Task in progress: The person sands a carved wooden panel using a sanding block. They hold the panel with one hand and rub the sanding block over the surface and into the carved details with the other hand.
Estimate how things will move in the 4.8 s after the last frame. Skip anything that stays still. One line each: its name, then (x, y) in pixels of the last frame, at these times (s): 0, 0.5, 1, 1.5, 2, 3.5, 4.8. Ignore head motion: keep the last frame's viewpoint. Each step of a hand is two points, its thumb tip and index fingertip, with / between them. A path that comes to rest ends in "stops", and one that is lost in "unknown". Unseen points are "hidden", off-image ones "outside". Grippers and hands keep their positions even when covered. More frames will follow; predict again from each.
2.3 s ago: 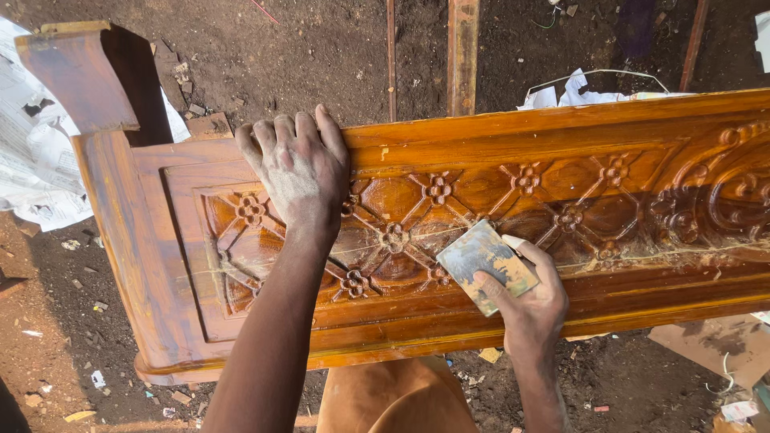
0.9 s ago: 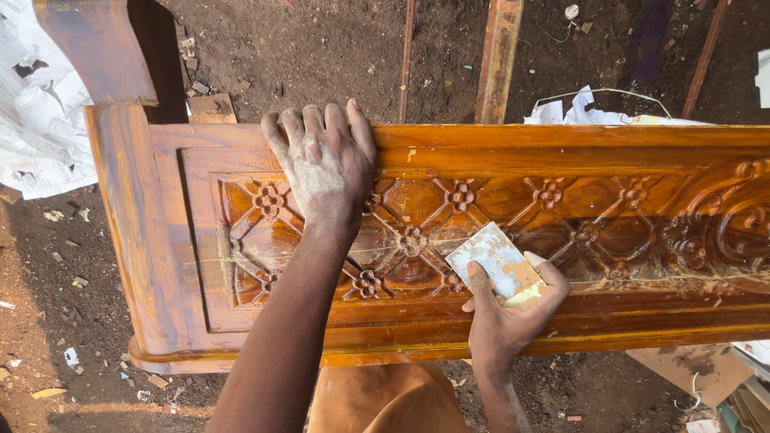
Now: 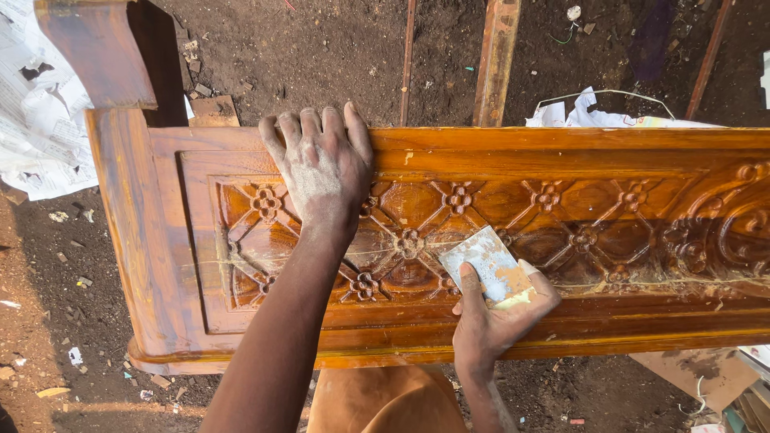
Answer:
stained rectangular metal scraper: (487, 271) (483, 269) (478, 260) (481, 248) (498, 252) (478, 263) (541, 272)
right hand: (469, 267)/(523, 266) (461, 264)/(518, 262) (461, 260)/(515, 261) (462, 257)/(520, 252) (479, 255)/(537, 246) (457, 259)/(512, 254) (537, 282)/(595, 263)

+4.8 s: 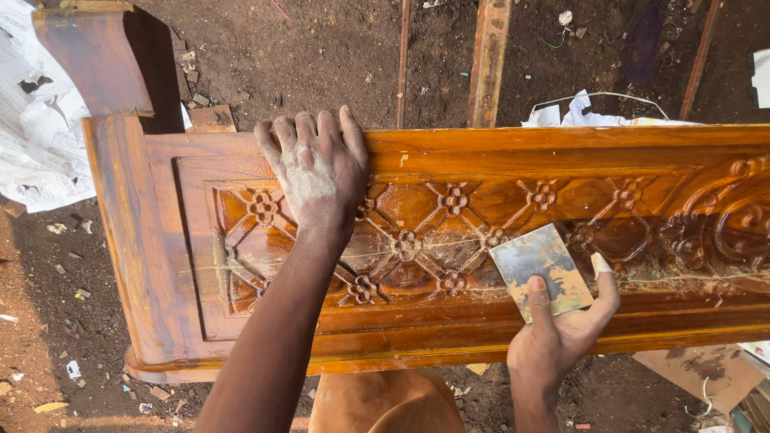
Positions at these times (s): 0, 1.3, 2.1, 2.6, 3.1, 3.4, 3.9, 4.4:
stained rectangular metal scraper: (540, 272) (509, 280) (515, 273) (530, 279) (518, 274) (513, 275) (512, 272) (510, 268)
right hand: (537, 282)/(594, 262) (506, 288)/(512, 271) (513, 283)/(525, 266) (521, 282)/(526, 268) (515, 281)/(521, 267) (512, 283)/(518, 268) (518, 280)/(531, 265) (511, 273)/(522, 255)

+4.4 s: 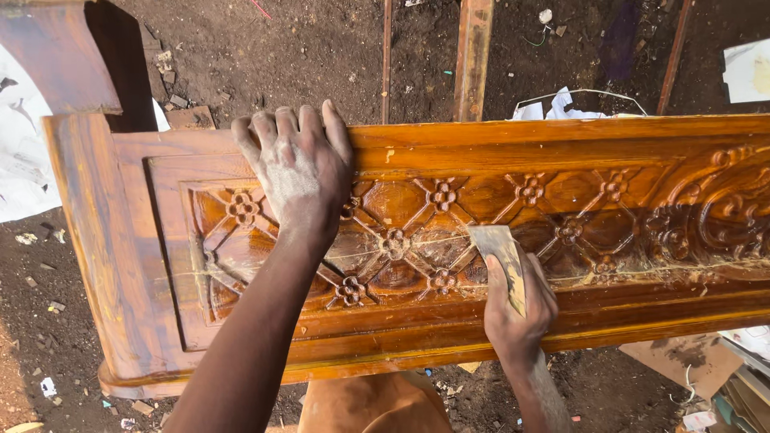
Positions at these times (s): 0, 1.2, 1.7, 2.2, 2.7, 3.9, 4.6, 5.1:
stained rectangular metal scraper: (500, 265) (521, 241) (522, 251) (528, 254) (468, 293) (482, 293) (473, 287) (497, 287)
right hand: (502, 270)/(512, 251) (518, 254)/(522, 243) (515, 262)/(518, 248) (524, 267)/(532, 247) (474, 293)/(482, 275) (475, 295)/(515, 285) (464, 287)/(498, 283) (494, 284)/(538, 272)

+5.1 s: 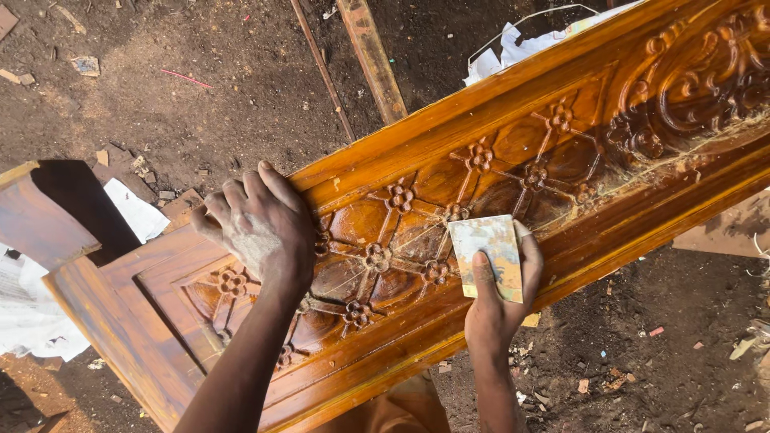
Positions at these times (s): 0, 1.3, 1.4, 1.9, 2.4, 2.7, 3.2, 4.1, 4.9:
stained rectangular metal scraper: (486, 257) (491, 238) (484, 226) (490, 245) (472, 258) (478, 259) (465, 257) (445, 361) (487, 369)
left hand: (267, 170)/(263, 183) (264, 170)/(263, 184) (263, 170)/(263, 182) (264, 170)/(264, 189) (265, 171)/(263, 188) (266, 169)/(262, 188) (262, 171)/(262, 188) (281, 174)/(261, 189) (326, 147)/(269, 138)
right hand: (482, 257)/(520, 227) (480, 241)/(496, 214) (481, 237)/(493, 216) (486, 253)/(503, 220) (468, 255)/(479, 231) (473, 254)/(480, 220) (466, 256)/(476, 226) (448, 367)/(433, 331) (493, 369)/(487, 351)

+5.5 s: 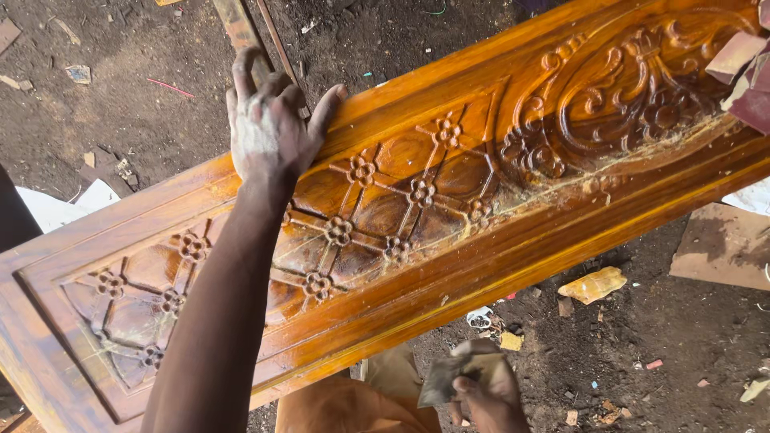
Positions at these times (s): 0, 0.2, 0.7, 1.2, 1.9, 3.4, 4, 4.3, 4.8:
stained rectangular metal scraper: (458, 376) (519, 312) (519, 289) (428, 298) (428, 265) (550, 245) (538, 216) (537, 233) (525, 226)
left hand: (338, 94)/(298, 103) (332, 94)/(290, 109) (319, 88)/(289, 109) (317, 90)/(283, 114) (319, 91)/(285, 119) (311, 98)/(281, 118) (308, 107)/(283, 132) (302, 115)/(281, 138) (293, 129)/(266, 122)
right hand: (453, 378)/(458, 349) (508, 324)/(521, 297) (511, 289)/(513, 280) (424, 309)/(444, 276) (399, 288)/(428, 237) (553, 239)/(585, 212) (535, 220)/(575, 188) (530, 240)/(577, 210) (519, 239)/(550, 214)

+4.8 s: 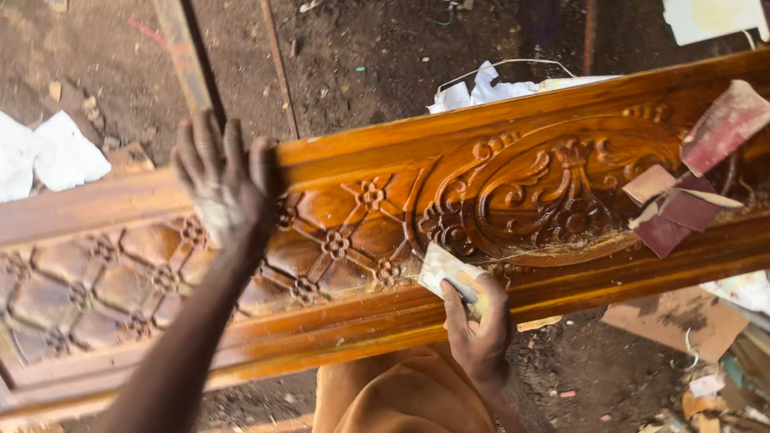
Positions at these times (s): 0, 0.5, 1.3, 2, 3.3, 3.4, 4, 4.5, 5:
stained rectangular metal scraper: (455, 280) (439, 276) (561, 266) (496, 269) (498, 277) (491, 275) (491, 272) (487, 272) (479, 272)
left hand: (253, 140)/(227, 125) (259, 153)/(236, 167) (258, 155)/(236, 173) (244, 164)/(226, 169) (239, 168)/(220, 176) (239, 168)/(219, 175) stops
right hand: (448, 290)/(478, 276) (437, 292)/(442, 285) (569, 270)/(592, 261) (496, 275)/(510, 230) (490, 271)/(505, 238) (489, 271)/(505, 237) (485, 269)/(501, 232) (485, 271)/(501, 234) (480, 269)/(490, 235)

